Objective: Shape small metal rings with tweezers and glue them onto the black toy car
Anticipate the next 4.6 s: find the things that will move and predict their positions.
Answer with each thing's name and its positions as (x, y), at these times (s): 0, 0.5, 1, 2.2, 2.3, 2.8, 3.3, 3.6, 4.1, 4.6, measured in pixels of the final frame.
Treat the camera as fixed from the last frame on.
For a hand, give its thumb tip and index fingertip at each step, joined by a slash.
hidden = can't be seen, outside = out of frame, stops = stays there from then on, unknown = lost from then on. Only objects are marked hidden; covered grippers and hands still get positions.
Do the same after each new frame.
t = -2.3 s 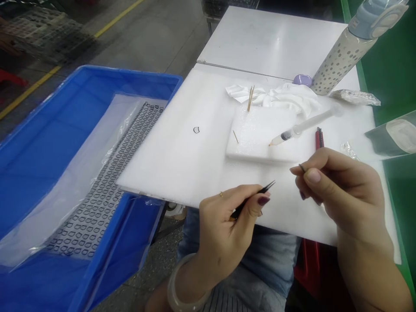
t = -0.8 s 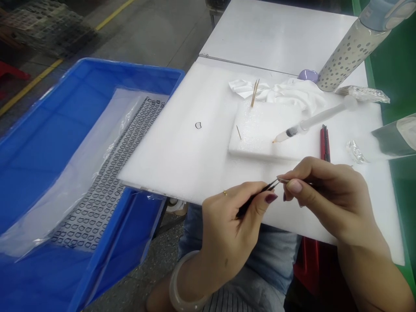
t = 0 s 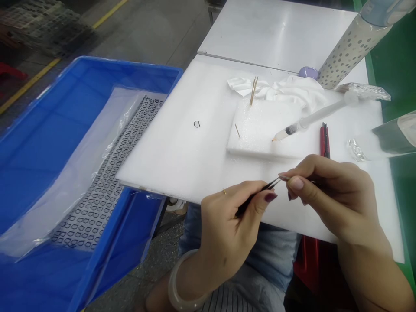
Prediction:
black pointed tweezers: (254, 197) (253, 197) (252, 198) (261, 192) (261, 192) (258, 196) (259, 199) (260, 200) (264, 204) (266, 202)
black pointed tweezers: (306, 181) (306, 181) (306, 183) (310, 177) (314, 179) (305, 185) (304, 188) (305, 190) (319, 179) (316, 175)
left hand: (276, 187)/(276, 194) (276, 186)/(276, 192) (273, 188)/(275, 193) (266, 190)/(264, 188) (266, 189)/(266, 189) (268, 193)/(271, 191) (270, 195)/(274, 194) (269, 198)/(277, 197) (275, 202)/(279, 202) (271, 200)/(277, 206)
right hand: (284, 180)/(288, 194) (283, 181)/(286, 190) (283, 182)/(291, 193) (298, 176)/(293, 177) (295, 180)/(290, 178) (286, 187)/(283, 186) (288, 189)/(280, 195) (288, 190)/(282, 200) (314, 179)/(301, 181) (320, 172)/(302, 169)

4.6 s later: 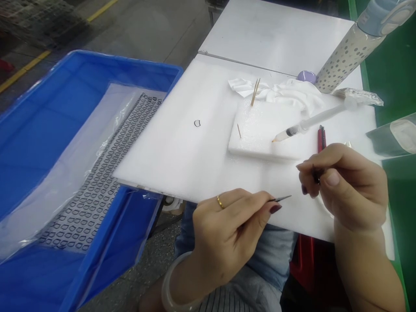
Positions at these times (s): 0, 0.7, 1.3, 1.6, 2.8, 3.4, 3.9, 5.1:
black pointed tweezers: (268, 201) (270, 219) (268, 220) (267, 221) (257, 204) (257, 203) (256, 203) (265, 220)
black pointed tweezers: (317, 175) (314, 175) (310, 175) (310, 175) (309, 192) (308, 194) (307, 196) (315, 171)
left hand: (273, 198)/(279, 204) (286, 200)/(281, 240) (276, 199)/(283, 238) (276, 199)/(282, 238) (283, 201)/(285, 196) (281, 202)/(285, 196) (279, 201)/(283, 197) (282, 196)/(287, 226)
right hand: (320, 172)/(304, 169) (317, 174)/(304, 174) (310, 178)/(300, 174) (311, 179)/(301, 175) (291, 197)/(284, 199) (289, 197)/(280, 195) (288, 197)/(280, 199) (310, 173)/(301, 166)

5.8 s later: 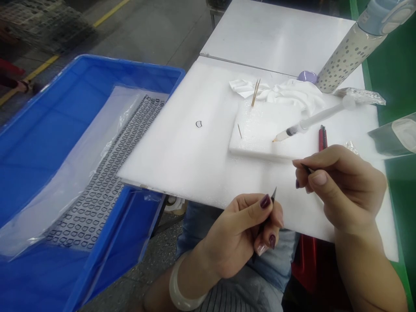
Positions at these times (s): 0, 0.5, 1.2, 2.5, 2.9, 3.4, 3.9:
black pointed tweezers: (266, 218) (267, 217) (267, 217) (263, 207) (261, 214) (262, 214) (262, 202)
black pointed tweezers: (312, 172) (311, 172) (310, 173) (309, 173) (308, 173) (307, 174) (304, 175)
left hand: (273, 194)/(281, 229) (274, 195)/(279, 233) (277, 193)/(279, 227) (264, 179)/(278, 196) (265, 182)/(271, 206) (265, 182)/(273, 208) (267, 181)/(281, 191)
right hand: (305, 172)/(294, 168) (302, 174)/(293, 170) (301, 175)/(292, 173) (291, 178)/(289, 173) (292, 178)/(290, 175) (291, 177)/(289, 177) (285, 175)/(287, 177)

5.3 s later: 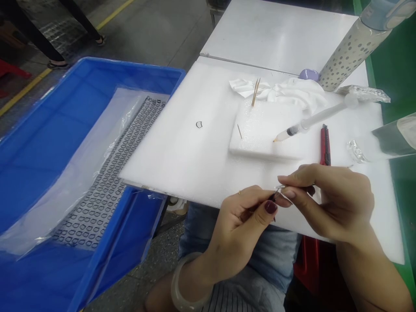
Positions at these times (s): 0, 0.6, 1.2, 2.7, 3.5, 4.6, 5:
black pointed tweezers: (259, 206) (257, 209) (256, 211) (258, 212) (261, 223) (261, 219) (262, 218)
black pointed tweezers: (304, 188) (304, 193) (305, 196) (307, 189) (309, 181) (299, 188) (301, 191)
left hand: (277, 199)/(296, 201) (277, 201)/(297, 206) (277, 202)/(300, 201) (281, 208)/(295, 213) (272, 201)/(273, 231) (267, 190)/(276, 224) (268, 192)/(276, 228)
right hand: (282, 185)/(287, 199) (284, 190)/(281, 200) (284, 193)/(280, 198) (291, 186)/(294, 196) (292, 182)/(292, 183) (284, 189)/(287, 197) (283, 189)/(286, 198)

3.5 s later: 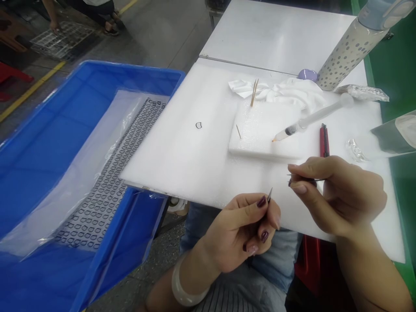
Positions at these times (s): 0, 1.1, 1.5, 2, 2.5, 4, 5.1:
black pointed tweezers: (259, 222) (260, 218) (261, 217) (261, 216) (262, 214) (261, 205) (259, 205)
black pointed tweezers: (307, 179) (297, 187) (299, 190) (298, 191) (300, 191) (304, 187) (310, 175)
left hand: (270, 200)/(271, 229) (265, 189)/(274, 223) (267, 192)/(274, 227) (265, 191)/(272, 229) (265, 192)/(274, 228) (266, 188)/(269, 227) (270, 195)/(278, 205)
right hand: (290, 181)/(289, 182) (282, 188)/(285, 196) (281, 188)/(284, 197) (280, 190)/(281, 197) (281, 190)/(284, 199) (283, 180)/(288, 191) (290, 176)/(295, 178)

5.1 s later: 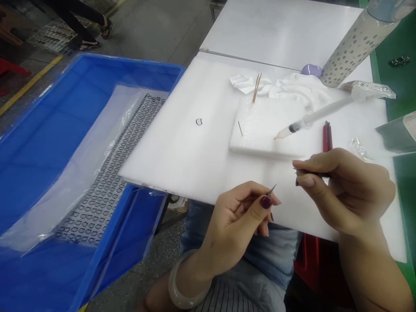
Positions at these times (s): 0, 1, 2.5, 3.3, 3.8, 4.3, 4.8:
black pointed tweezers: (261, 205) (266, 205) (264, 212) (260, 213) stops
black pointed tweezers: (316, 174) (313, 189) (307, 199) (306, 194) (308, 193) (309, 194) (320, 180)
left hand: (273, 194)/(281, 205) (261, 201)/(278, 197) (275, 209)/(283, 197) (286, 209)/(292, 200) (288, 208)/(292, 201) (289, 206)/(291, 200) (289, 208)/(295, 202)
right hand: (294, 175)/(299, 177) (298, 194)/(299, 186) (285, 190)/(296, 200) (287, 194)/(292, 198) (289, 189)/(289, 203) (289, 190)/(291, 202) (303, 179)/(302, 184)

